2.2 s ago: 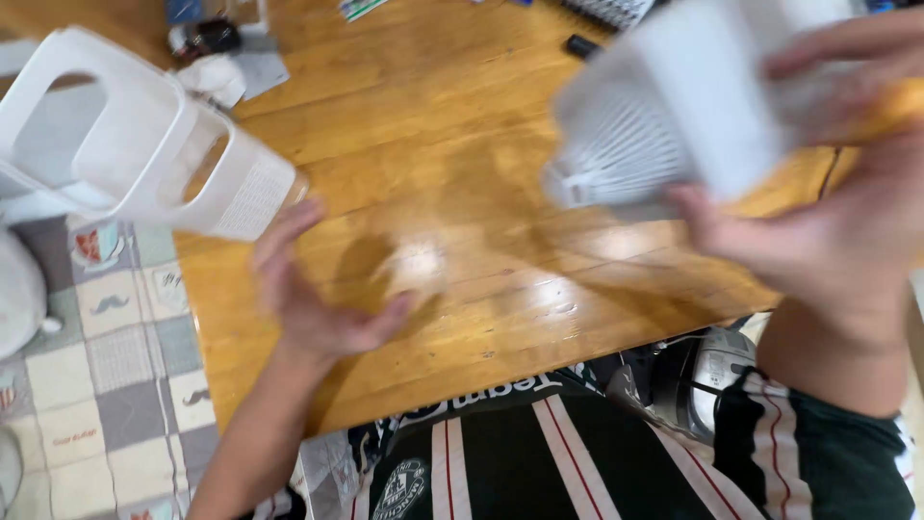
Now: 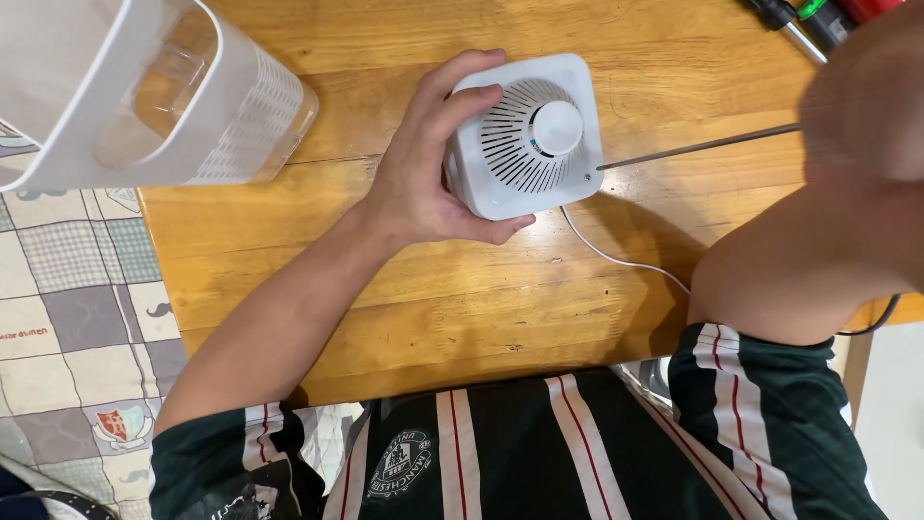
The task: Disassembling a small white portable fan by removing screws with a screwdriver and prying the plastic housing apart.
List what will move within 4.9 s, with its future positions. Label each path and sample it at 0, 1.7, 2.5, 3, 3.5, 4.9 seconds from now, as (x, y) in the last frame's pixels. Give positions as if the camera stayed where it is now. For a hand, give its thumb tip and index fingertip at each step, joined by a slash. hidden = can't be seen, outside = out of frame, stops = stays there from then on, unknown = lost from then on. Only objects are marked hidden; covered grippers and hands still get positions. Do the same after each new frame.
long orange-handled screwdriver: (765, 133) (809, 151) (797, 102) (709, 50) stops
black-handled screwdriver: (783, 19) (783, 19) outside outside (857, 211) (748, 208)
left hand: (533, 221)/(497, 94) (521, 221)/(490, 83) (522, 212)/(498, 80) (522, 212)/(496, 74) (526, 209)/(494, 61) (528, 215)/(497, 69)
right hand: (897, 130)/(916, 118) outside/(850, 114) (660, 36)/(659, 16) (720, 11)/outside (825, 81)/(875, 5) (712, 156)/(758, 98)

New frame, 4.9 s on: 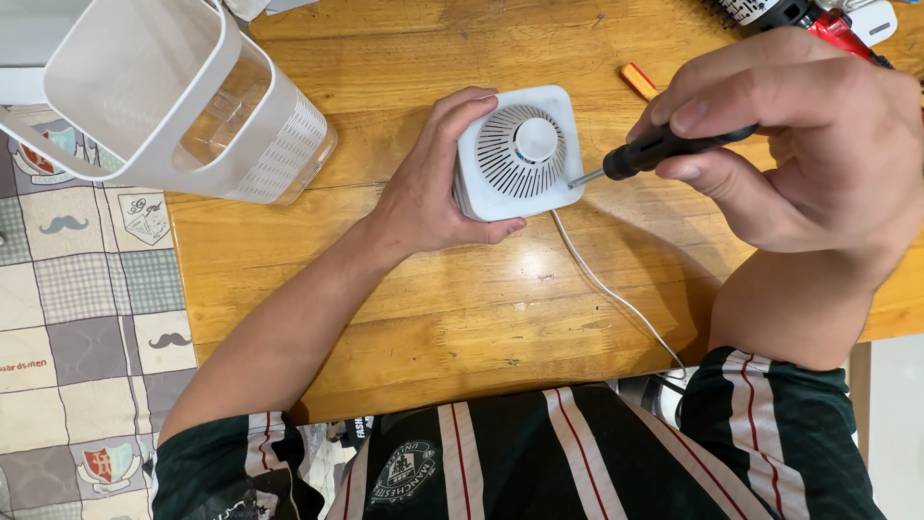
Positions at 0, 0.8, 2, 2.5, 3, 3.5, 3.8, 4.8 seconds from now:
black-handled screwdriver: (657, 147) (647, 159) (660, 102) hidden hidden (664, 114) hidden hidden
right hand: (666, 162)/(695, 115) (628, 159)/(643, 125) (790, 107)/(723, 104) (744, 89)/(715, 80) (812, 117)/(713, 109) (779, 124)/(732, 97) (744, 102)/(679, 107) (731, 98)/(682, 76)

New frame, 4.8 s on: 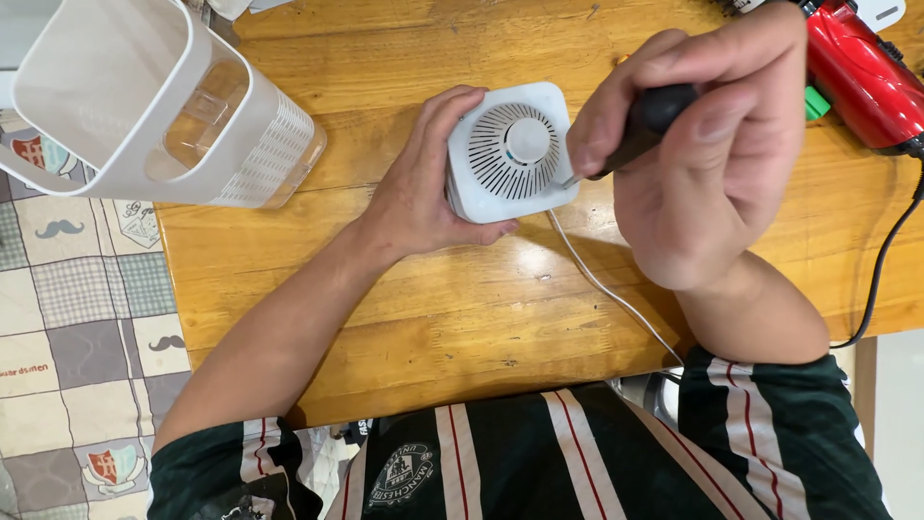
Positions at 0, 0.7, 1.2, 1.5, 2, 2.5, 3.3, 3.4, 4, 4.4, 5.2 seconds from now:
black-handled screwdriver: (640, 127) (640, 153) (670, 169) (634, 183) (652, 153) (654, 156) (644, 155) (639, 144) (646, 156) (635, 165) (613, 164)
right hand: (722, 97)/(672, 72) (617, 203)/(666, 117) (692, 200)/(628, 183) (705, 180)/(639, 162) (653, 183)/(635, 137) (675, 169)/(617, 151) (741, 144)/(662, 183) (745, 175)/(656, 172) (712, 180)/(677, 141) (666, 165)/(644, 142) (623, 183)/(631, 128)

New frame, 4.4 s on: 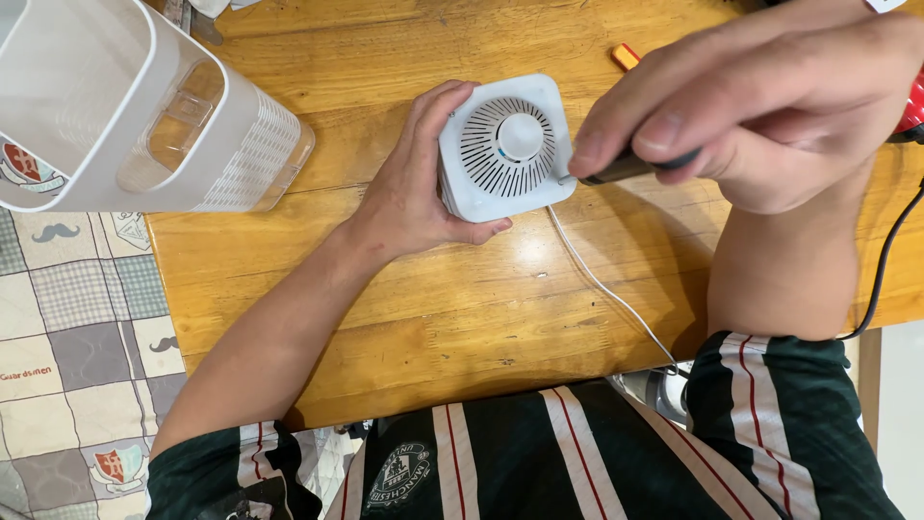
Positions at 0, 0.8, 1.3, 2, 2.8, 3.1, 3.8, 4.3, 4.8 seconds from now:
small white square fan unit with cord: (505, 147) (506, 148) (508, 149) (543, 157) (543, 157) (543, 157) (521, 166) (526, 179) (525, 177)
black-handled screwdriver: (631, 163) (608, 162) (605, 164) (648, 170) hidden hidden (912, 17) (530, 70) (534, 69)
left hand: (505, 230)/(467, 90) (504, 230)/(464, 92) (503, 231)/(462, 92) (565, 177)/(565, 147) (584, 161)/(649, 120) (652, 159)/(674, 145) (494, 226)/(440, 102) (521, 242)/(485, 121) (519, 245)/(483, 123)
right hand: (663, 163)/(640, 139) (618, 182)/(625, 125) (621, 173)/(607, 143) (642, 193)/(613, 121) unknown

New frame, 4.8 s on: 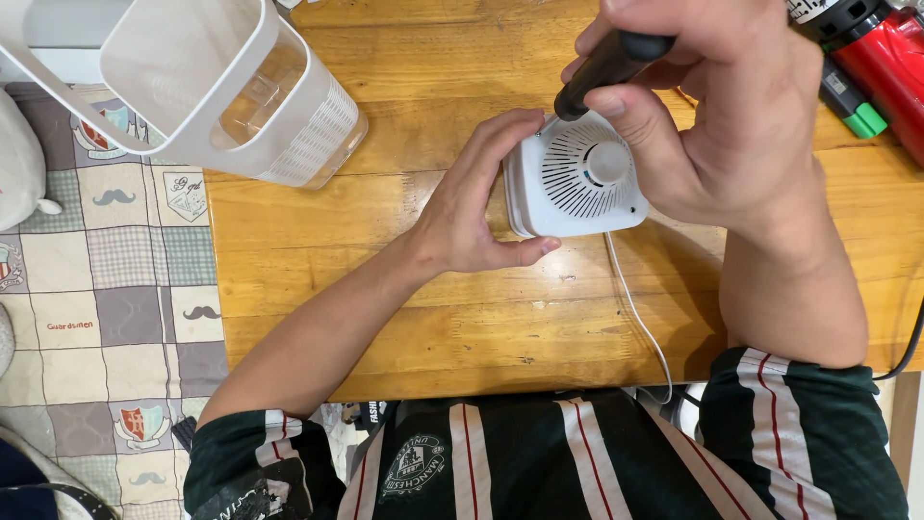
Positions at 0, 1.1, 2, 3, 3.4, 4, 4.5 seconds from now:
small white square fan unit with cord: (576, 175) (573, 181) (615, 187) (626, 205) (628, 192) stops
black-handled screwdriver: (602, 69) (616, 71) (593, 143) (671, 158) (672, 75) (665, 98) (667, 109)
left hand: (556, 245)/(536, 123) (556, 244)/(536, 125) (648, 246)/(582, 150) (581, 267)/(596, 135) stops
right hand: (607, 81)/(629, 17) (556, 92)/(633, 16) (552, 166)/(584, 120) (686, 208)/(675, 177) (612, 122)/(684, 47) (688, 104)/(696, 56) (697, 114)/(699, 70)

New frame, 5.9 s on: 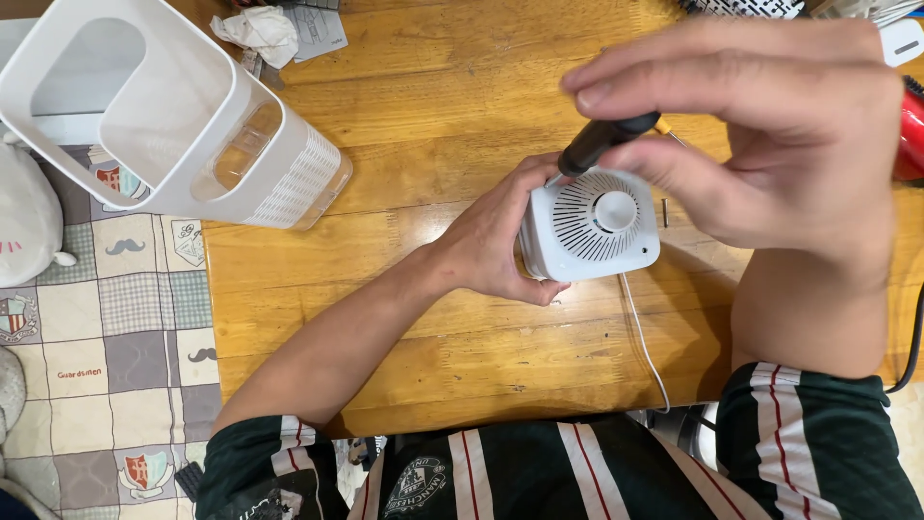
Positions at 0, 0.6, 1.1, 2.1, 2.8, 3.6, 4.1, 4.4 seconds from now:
black-handled screwdriver: (596, 142) (593, 144) (594, 145) (619, 143) (589, 170) (744, 135) (801, 114) (808, 111)
left hand: (560, 291)/(565, 168) (559, 291)/(566, 169) (560, 290)/(565, 169) (546, 212)/(565, 176) (537, 181)/(537, 178) (524, 199)/(526, 197) (524, 190)/(525, 198) (544, 184)/(513, 207)
right hand: (590, 176)/(594, 105) (576, 157)/(592, 99) (581, 161)/(578, 107) (627, 156)/(604, 106) (622, 174)/(585, 161) (783, 130)/(780, 88) (795, 110)/(779, 66) (820, 111)/(795, 67)

